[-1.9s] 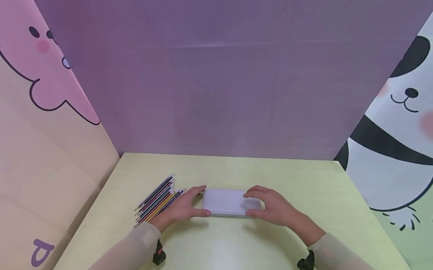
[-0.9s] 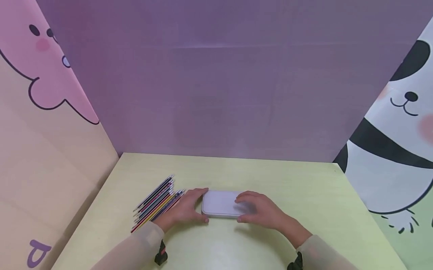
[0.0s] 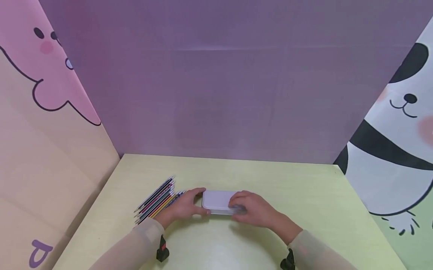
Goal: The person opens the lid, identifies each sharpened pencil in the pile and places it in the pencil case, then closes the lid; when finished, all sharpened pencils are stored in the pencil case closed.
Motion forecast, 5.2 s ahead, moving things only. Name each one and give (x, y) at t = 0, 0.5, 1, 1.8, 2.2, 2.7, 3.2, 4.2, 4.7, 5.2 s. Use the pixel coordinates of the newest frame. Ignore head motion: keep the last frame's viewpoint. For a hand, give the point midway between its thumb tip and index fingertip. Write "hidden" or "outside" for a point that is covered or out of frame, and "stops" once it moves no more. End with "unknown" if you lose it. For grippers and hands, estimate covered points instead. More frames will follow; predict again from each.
right hand: (239, 210) (240, 205) (241, 204) (249, 197) (264, 192) (267, 186) (265, 181) (263, 174) (265, 175) (267, 199)

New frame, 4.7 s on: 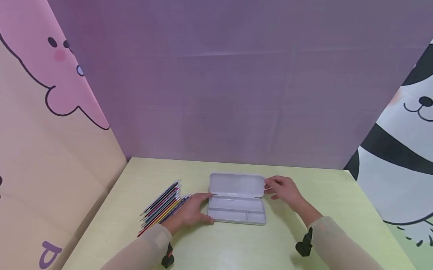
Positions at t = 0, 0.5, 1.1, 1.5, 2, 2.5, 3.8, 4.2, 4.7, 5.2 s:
white patterned pencil: hidden hidden hidden hidden hidden hidden (163, 193) (173, 187) (217, 194) (235, 201)
left hand: (222, 204) (222, 204) (222, 204) (213, 202) (182, 191) (168, 194) (168, 196) (179, 189) (219, 194) (237, 199)
right hand: (272, 180) (274, 204) (270, 211) stops

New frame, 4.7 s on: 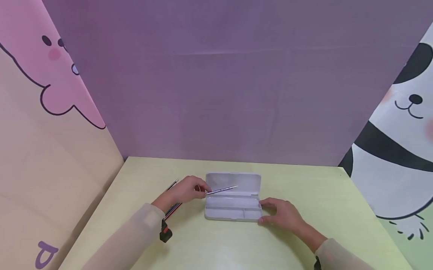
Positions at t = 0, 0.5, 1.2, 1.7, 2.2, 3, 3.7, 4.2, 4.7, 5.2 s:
white patterned pencil: (214, 192) (232, 198) (234, 205) stops
left hand: (216, 192) (234, 197) (235, 202) (235, 202) (220, 195) (173, 189) (172, 195) (171, 193) stops

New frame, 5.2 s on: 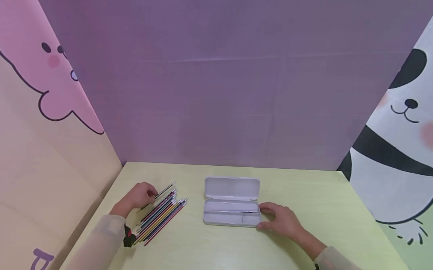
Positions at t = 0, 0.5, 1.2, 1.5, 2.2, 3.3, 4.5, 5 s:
dark navy pencil: (156, 197) (188, 196) (231, 204) (233, 208) stops
left hand: (167, 196) (195, 195) (233, 202) (237, 204) (237, 206) (180, 196) (169, 204) (171, 203)

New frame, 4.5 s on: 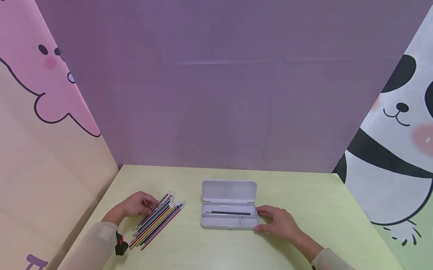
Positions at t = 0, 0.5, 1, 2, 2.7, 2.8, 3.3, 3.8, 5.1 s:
black pencil: (155, 208) (154, 206) (151, 204) (226, 202) (231, 211) stops
left hand: (166, 207) (168, 206) (165, 200) (232, 197) (237, 206) (237, 206) (237, 206) (225, 201) (167, 210)

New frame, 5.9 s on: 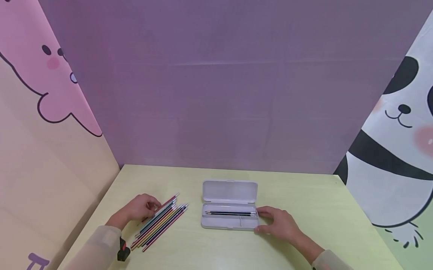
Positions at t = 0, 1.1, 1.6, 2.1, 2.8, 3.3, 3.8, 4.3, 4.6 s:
red pencil: (160, 208) (209, 200) (230, 207) stops
left hand: (169, 208) (212, 200) (233, 206) (234, 207) (232, 209) (229, 207) (192, 200) (170, 210) (170, 212)

